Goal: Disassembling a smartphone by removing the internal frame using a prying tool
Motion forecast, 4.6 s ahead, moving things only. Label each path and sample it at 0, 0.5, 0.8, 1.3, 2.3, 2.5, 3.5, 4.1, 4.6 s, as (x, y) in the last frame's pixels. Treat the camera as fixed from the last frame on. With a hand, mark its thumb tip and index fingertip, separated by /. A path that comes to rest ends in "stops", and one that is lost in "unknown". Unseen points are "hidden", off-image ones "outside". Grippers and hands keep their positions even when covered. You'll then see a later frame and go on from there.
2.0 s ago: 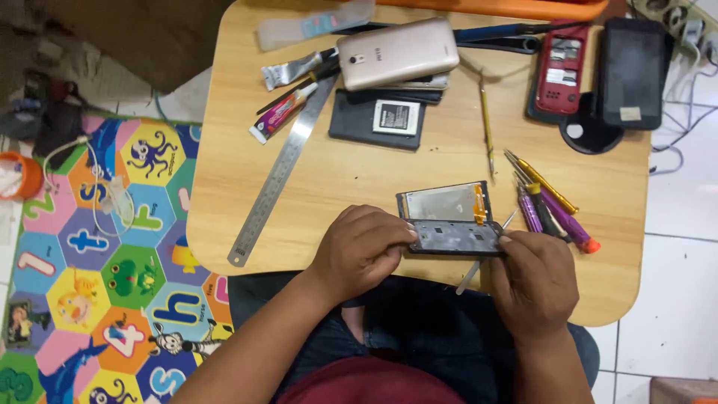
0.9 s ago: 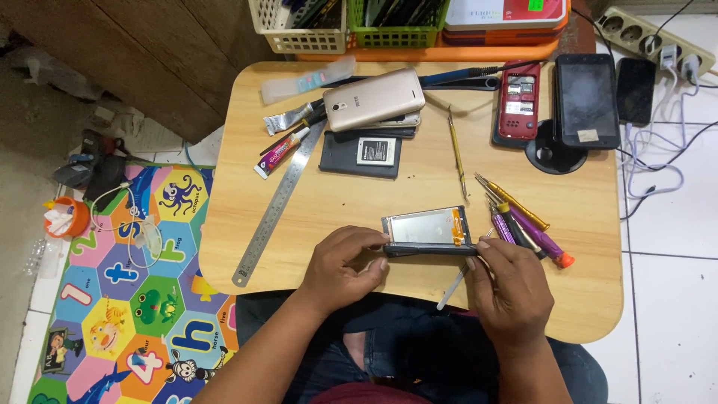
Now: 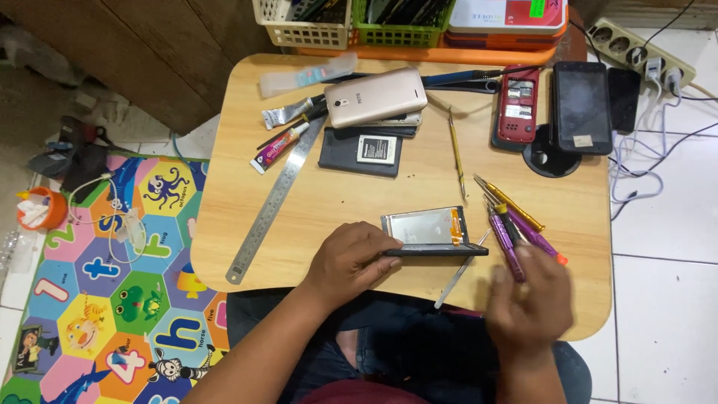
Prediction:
silver metal tweezers: (461, 270) (461, 270) (481, 292) (522, 329) (509, 331) (509, 329) (506, 328) (476, 325) (477, 319)
left hand: (398, 258)/(398, 245) (398, 263)/(395, 248) (398, 272)/(397, 272) (408, 288)/(399, 279) (408, 273)/(402, 269) (409, 277)/(398, 278) (412, 283)/(412, 241) (400, 263)/(408, 255) (400, 273)/(402, 247)
right hand: (505, 265)/(520, 254) (442, 304)/(442, 292) (467, 334)/(475, 314) (523, 333)/(521, 334) (495, 326)/(515, 338) (493, 315)/(507, 326) (492, 327)/(499, 327) (462, 328)/(470, 325) (461, 319)/(472, 316)

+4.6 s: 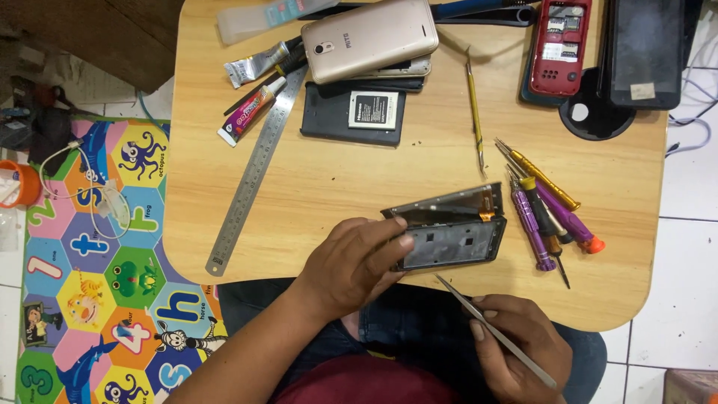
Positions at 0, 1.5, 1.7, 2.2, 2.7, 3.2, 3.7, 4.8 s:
black disassembled smartphone with loose screen: (445, 235) (435, 212) (435, 212) (435, 212) (436, 211) (440, 237) (445, 237) (438, 235)
silver metal tweezers: (496, 331) (481, 363) (478, 364) (482, 366) (536, 296) (527, 312) (505, 322) (482, 325)
left hand: (404, 263)/(406, 243) (431, 337)/(434, 326) (430, 361)/(439, 331) (435, 341)/(437, 337) (423, 249)/(405, 196) (424, 280)/(412, 221) (417, 269)/(416, 222) (416, 268)/(414, 223)
right hand: (474, 319)/(488, 317) (445, 350)/(453, 351) (441, 359)/(452, 350) (443, 357)/(446, 357) (507, 284)/(516, 290) (498, 295)/(510, 304) (482, 306)/(491, 313) (463, 306)/(471, 315)

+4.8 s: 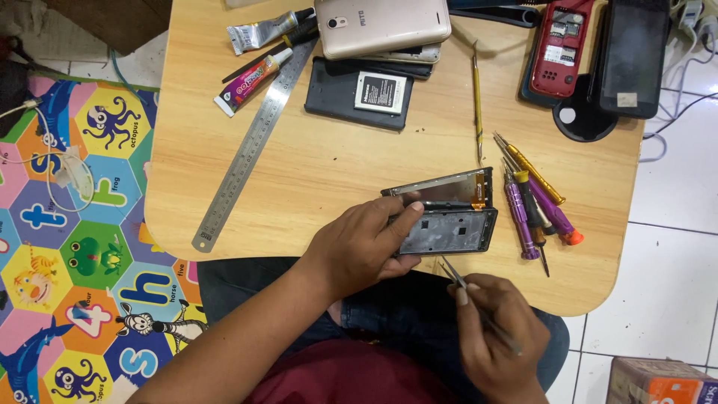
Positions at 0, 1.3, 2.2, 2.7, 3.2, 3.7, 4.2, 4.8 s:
black disassembled smartphone with loose screen: (440, 221) (437, 216) (431, 212) stops
silver metal tweezers: (480, 306) (518, 303) (528, 312) (488, 309) (475, 309) (473, 298) (467, 290) (462, 296)
left hand: (413, 253)/(418, 208) (416, 253)/(424, 219) (404, 202)/(410, 187) (400, 241)/(399, 183) (406, 237)/(402, 186) (408, 240)/(401, 191) (401, 239)/(399, 190) (405, 231)/(402, 190)
right hand: (462, 289)/(469, 297) (500, 290)/(506, 289) (511, 298)/(509, 286) (465, 288)/(472, 289) (455, 284)/(461, 286) (452, 271)/(458, 273) (446, 268)/(448, 265) (442, 275)/(450, 273)

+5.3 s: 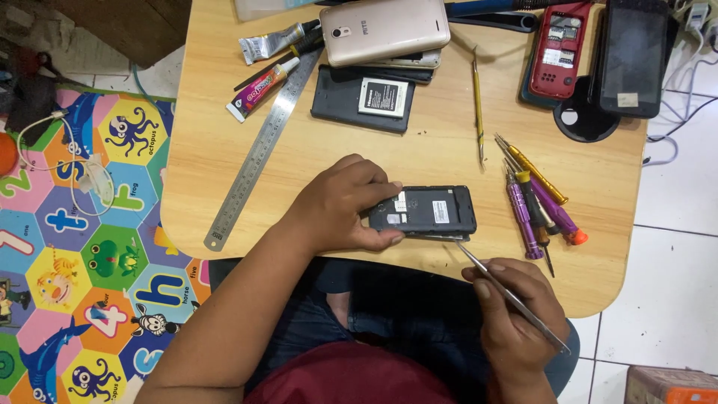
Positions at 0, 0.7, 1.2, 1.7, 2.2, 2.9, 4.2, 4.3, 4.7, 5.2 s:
silver metal tweezers: (514, 297) (507, 308) (498, 301) (497, 298) (502, 295) (503, 300) (498, 305) (500, 304) (523, 303) (516, 308)
left hand: (399, 234)/(400, 188) (404, 233)/(400, 190) (402, 223)/(394, 194) (402, 223)/(390, 198) (400, 214)/(385, 199) (401, 216)/(384, 200) (400, 239)/(386, 201) (401, 240)/(386, 201) (405, 246)/(394, 200) (403, 247)/(417, 193)
right hand: (482, 276)/(491, 272) (472, 283)/(477, 280) (455, 280)/(466, 285) (458, 283)/(468, 280) (464, 276)/(474, 274) (469, 275)/(479, 275) (466, 270)/(477, 270) (468, 271)/(472, 270) (488, 274)/(490, 273) (482, 284)/(489, 281)

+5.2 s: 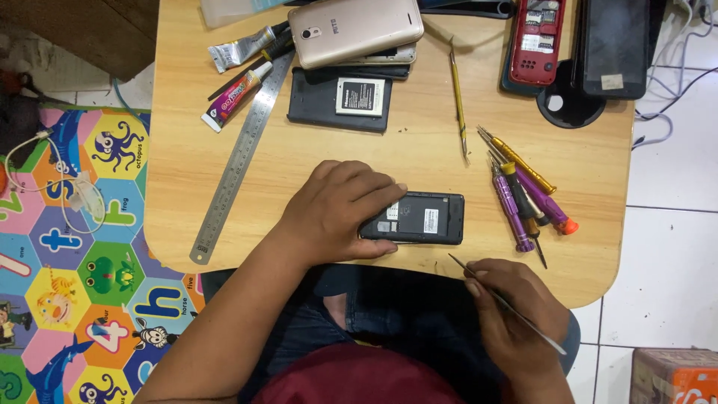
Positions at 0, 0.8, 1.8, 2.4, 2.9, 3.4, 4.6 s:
black disassembled smartphone with loose screen: (412, 218) (412, 217) (407, 215) (407, 213) (404, 205) (403, 208) (398, 211)
silver metal tweezers: (507, 304) (483, 278) (509, 255) (484, 227) (512, 264) (520, 306) outside
left hand: (392, 248)/(401, 192) (393, 245)/(399, 197) (389, 242)/(397, 196) (391, 240)/(398, 192) (383, 232)/(399, 184) (386, 237)/(404, 183) outside
right hand: (472, 282)/(478, 278) (458, 259)/(460, 260) (500, 258)/(552, 200) (480, 253)/(492, 227) (500, 275)/(527, 234) (481, 291)/(499, 290) outside

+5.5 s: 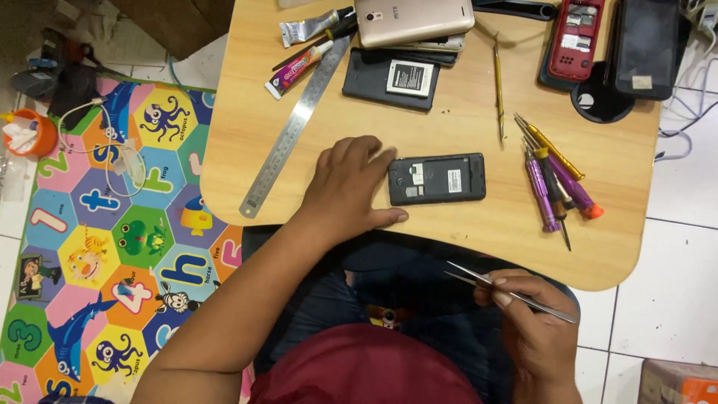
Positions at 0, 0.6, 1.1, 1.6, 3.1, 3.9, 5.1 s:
black disassembled smartphone with loose screen: (436, 180) (443, 200) (442, 201) (440, 201) (449, 208) (448, 216) (453, 216)
silver metal tweezers: (510, 293) (508, 285) (494, 273) (490, 260) (463, 291) (498, 265) (540, 278)
left hand: (401, 219)/(393, 155) (410, 231)/(401, 178) (411, 232)/(402, 180) (411, 230)/(403, 178) (433, 236)/(423, 196) (431, 245)/(427, 200) (435, 242)/(426, 205)
right hand: (495, 296)/(496, 287) (492, 269)/(489, 267) (480, 256)/(478, 255) (472, 249)/(471, 246) (453, 274)/(456, 270) (479, 255)/(473, 252) (515, 259)/(512, 260)

